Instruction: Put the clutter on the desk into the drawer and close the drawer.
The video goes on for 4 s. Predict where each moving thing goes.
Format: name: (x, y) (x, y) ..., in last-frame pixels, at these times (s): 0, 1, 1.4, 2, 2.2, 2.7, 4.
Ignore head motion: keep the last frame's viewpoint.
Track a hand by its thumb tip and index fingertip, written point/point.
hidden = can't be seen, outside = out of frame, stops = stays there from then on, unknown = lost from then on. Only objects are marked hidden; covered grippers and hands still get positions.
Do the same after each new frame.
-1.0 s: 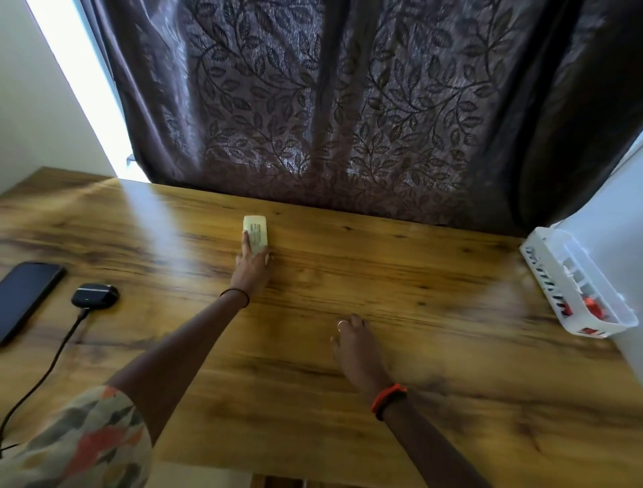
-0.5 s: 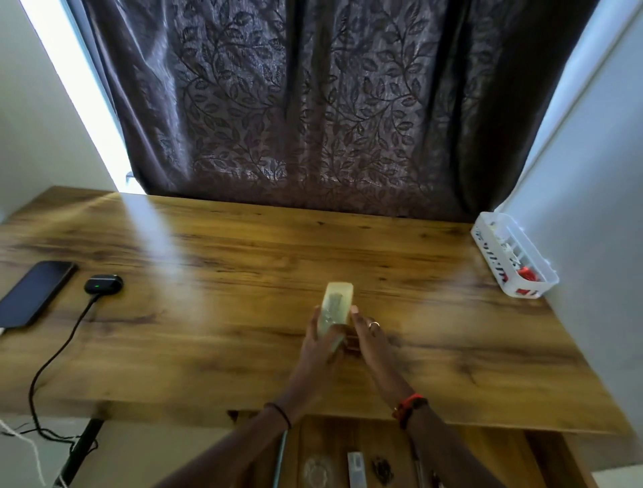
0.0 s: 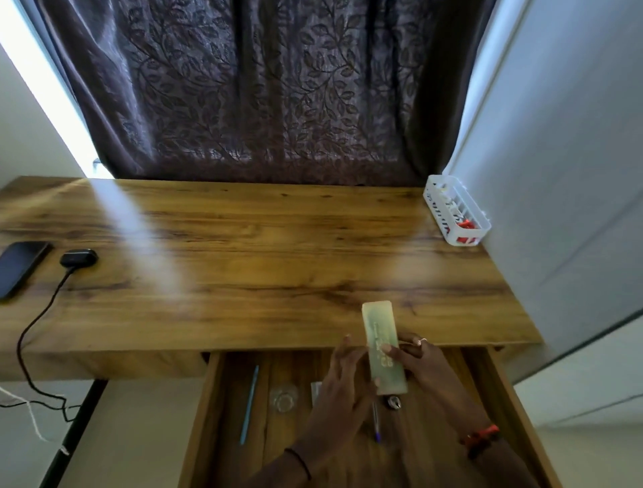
pale green rectangular case: (384, 347) (453, 419) (449, 411) (449, 411) (449, 411) (449, 411) hidden
wooden desk drawer: (362, 428) (362, 428) (362, 428) (364, 417) (365, 413) (368, 397) (362, 368)
left hand: (379, 382)/(370, 346) (348, 425)/(343, 393) unknown
right hand: (387, 357)/(391, 343) (444, 403)/(449, 401) unknown

